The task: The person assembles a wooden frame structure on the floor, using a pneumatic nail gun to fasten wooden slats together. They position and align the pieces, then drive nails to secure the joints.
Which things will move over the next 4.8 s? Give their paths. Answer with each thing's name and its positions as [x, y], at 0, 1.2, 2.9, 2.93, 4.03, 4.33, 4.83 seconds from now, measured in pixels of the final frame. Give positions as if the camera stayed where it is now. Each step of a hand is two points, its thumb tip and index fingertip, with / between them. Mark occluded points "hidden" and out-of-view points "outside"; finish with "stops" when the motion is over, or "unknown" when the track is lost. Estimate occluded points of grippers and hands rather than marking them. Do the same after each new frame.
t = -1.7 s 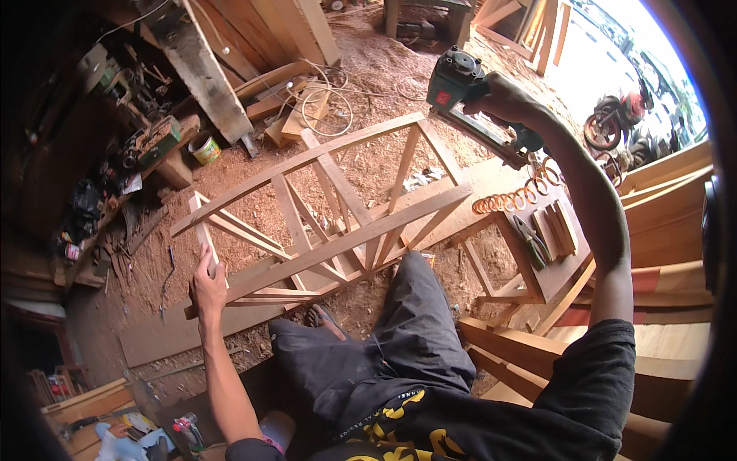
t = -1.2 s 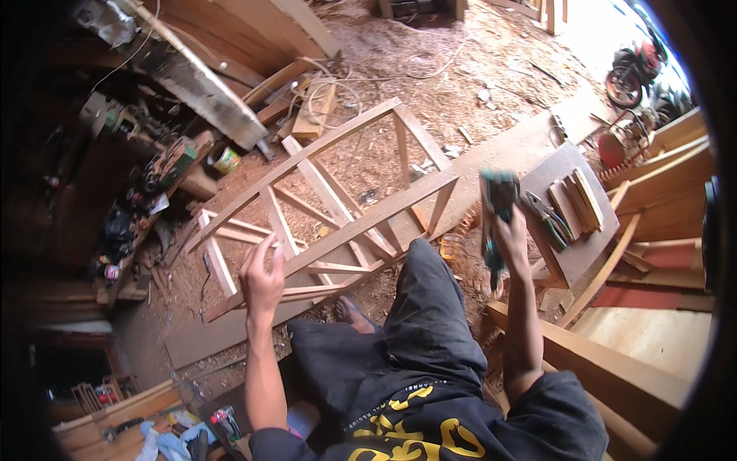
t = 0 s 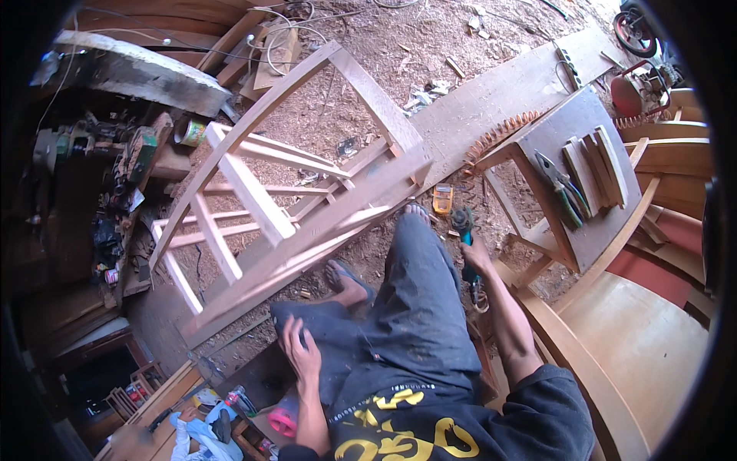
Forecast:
teal pneumatic nail gun: [464, 234] [434, 155] stops
short wooden slat: hidden [583, 180] [420, 247] [385, 266] [188, 288] [186, 270] [190, 266]
left hand: [305, 329]/[300, 320] [308, 339]/[306, 331] [338, 313]/[339, 304] [346, 314]/[349, 303] [179, 278]/[194, 275] [179, 261]/[191, 258] [182, 255]/[195, 252]
right hand: [463, 242]/[466, 236] [477, 184]/[479, 170] [443, 259]/[445, 246] [417, 282]/[419, 269] [209, 327]/[189, 312] [206, 303]/[189, 290] [207, 305]/[191, 292]

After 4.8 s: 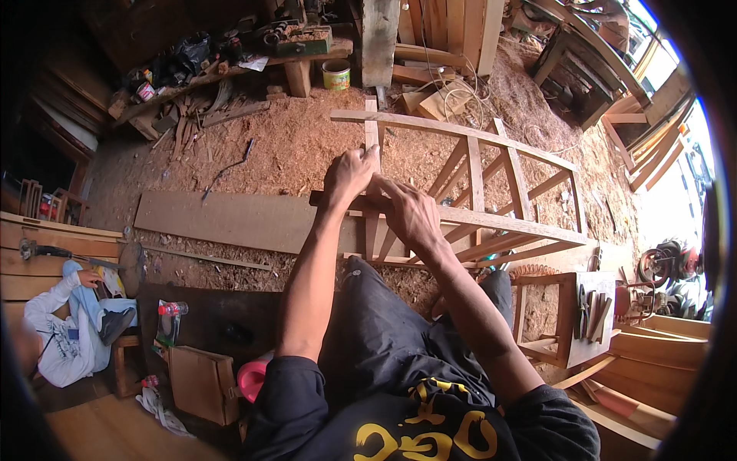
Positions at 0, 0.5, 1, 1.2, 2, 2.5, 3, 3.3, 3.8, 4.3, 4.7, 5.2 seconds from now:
short wooden slat: [373, 159] [373, 159] [375, 156] [369, 147] [592, 295] stops
short wooden slat: hidden hidden hidden hidden [599, 316] [589, 319] [591, 321] [593, 320] [401, 182] [378, 158] [372, 154] [372, 154]
left hand: [376, 146]/[359, 155] [384, 152]/[360, 149] [376, 158]/[370, 149] [364, 148]/[360, 144] [410, 311]/[408, 309] [406, 308]/[403, 306] [415, 310]/[414, 308] [421, 309]/[421, 307] [403, 189]/[393, 189] [382, 157]/[366, 153] [377, 159]/[359, 153] [377, 160]/[358, 153]
right hand: [381, 202]/[379, 178] [377, 197]/[379, 170] [385, 204]/[380, 175] [363, 194]/[367, 182] [584, 315]/[586, 312] [580, 333]/[586, 332] [586, 335]/[590, 335] [596, 347]/[598, 348] [419, 229]/[428, 216] [379, 199]/[379, 179] [378, 197]/[373, 183] [385, 198]/[376, 182]

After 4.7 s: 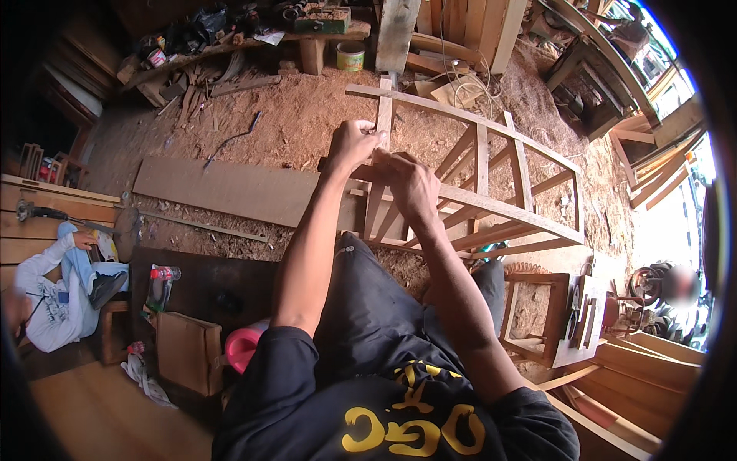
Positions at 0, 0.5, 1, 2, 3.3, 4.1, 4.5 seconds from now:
left hand: [387, 135]/[369, 129] [386, 136]/[368, 128] [386, 136]/[371, 132] [391, 139]/[367, 159] [389, 142]/[366, 160] [394, 142]/[380, 141] [395, 147]/[380, 139]
right hand: [385, 170]/[382, 157] [392, 172]/[385, 156] [380, 172]/[388, 156] [395, 184]/[398, 179] [417, 173]/[411, 160] [390, 172]/[397, 175] [387, 176]/[397, 168]

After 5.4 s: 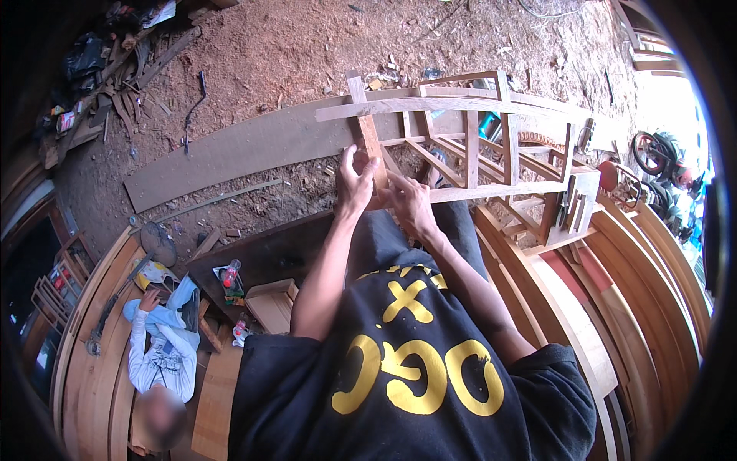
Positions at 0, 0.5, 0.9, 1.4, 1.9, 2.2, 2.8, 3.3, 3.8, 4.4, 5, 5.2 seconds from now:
short wooden slat: hidden hidden hidden hidden [591, 201] [591, 201] [591, 201] [591, 201] [591, 201] [591, 201] [577, 207] [579, 216]
short wooden slat: [373, 152] [384, 155] [376, 148] [373, 145] [434, 157] [563, 225] [572, 216] [570, 224] [562, 218] stops
left hand: [377, 158]/[365, 146] [386, 180]/[392, 172] [377, 155]/[364, 142] [388, 156]/[365, 144] [439, 184]/[422, 158] [518, 235]/[516, 217] [546, 232]/[543, 231] [576, 211]/[573, 201] [568, 201]/[565, 194] [567, 203]/[565, 196] [561, 183]/[563, 175] [559, 193]/[560, 185]
right hand: [386, 193]/[388, 175] [396, 195]/[398, 178] [390, 183]/[391, 166] [393, 176]/[389, 162] [425, 222]/[425, 197] [547, 246]/[547, 237] [570, 236]/[572, 231] [562, 238]/[561, 242] [557, 233]/[556, 235] [553, 233]/[552, 235] [554, 227]/[554, 229] [555, 225]/[554, 227]

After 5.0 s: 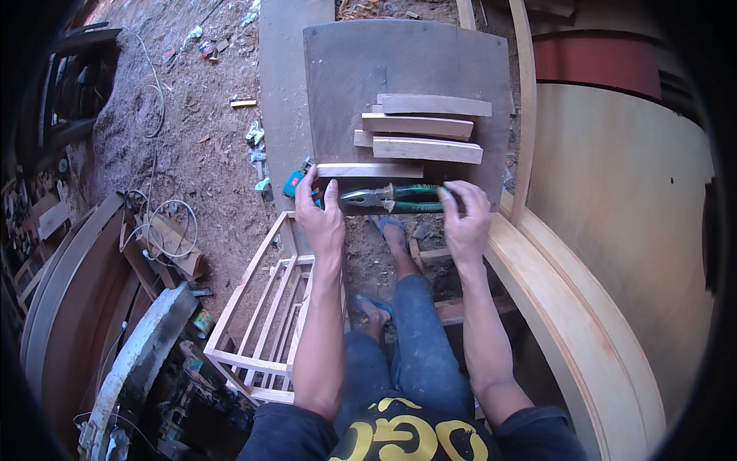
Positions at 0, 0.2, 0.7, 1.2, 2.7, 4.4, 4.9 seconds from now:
short wooden slat: [370, 171] [397, 169] [397, 177] [397, 177] [397, 177] hidden hidden
short wooden slat: [427, 150] [427, 150] [428, 146] [404, 156] [398, 157] hidden hidden
short wooden slat: [417, 126] [417, 126] [417, 126] [417, 126] [397, 119] [309, 389] [305, 387]
left hand: [331, 182]/[315, 169] [356, 179]/[343, 166] [371, 181]/[353, 153] [368, 182]/[346, 149] [364, 174]/[345, 159] [310, 398]/[306, 394] [304, 398]/[301, 391]
right hand: [442, 193]/[453, 180] [440, 181]/[450, 174] [462, 159]/[476, 133] [450, 168]/[440, 142] [438, 144]/[451, 118] [332, 405]/[320, 399] [327, 407]/[319, 396]

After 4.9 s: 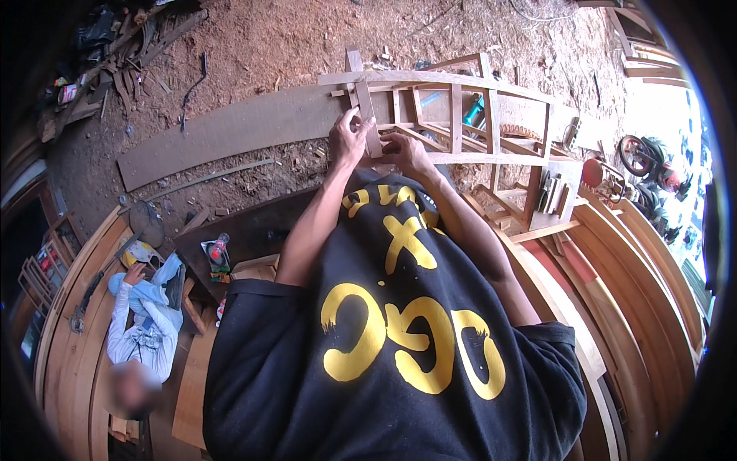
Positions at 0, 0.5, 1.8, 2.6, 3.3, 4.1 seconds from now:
left hand: [372, 119]/[355, 110] [381, 131]/[353, 111] [371, 143]/[358, 136] [378, 107]/[354, 101] [366, 98]/[347, 97] [383, 134]/[358, 116]
right hand: [381, 158]/[383, 142] [384, 160]/[378, 149] [372, 155]/[382, 153] [368, 164]/[383, 161] [362, 168]/[376, 143] [383, 161]/[383, 153]

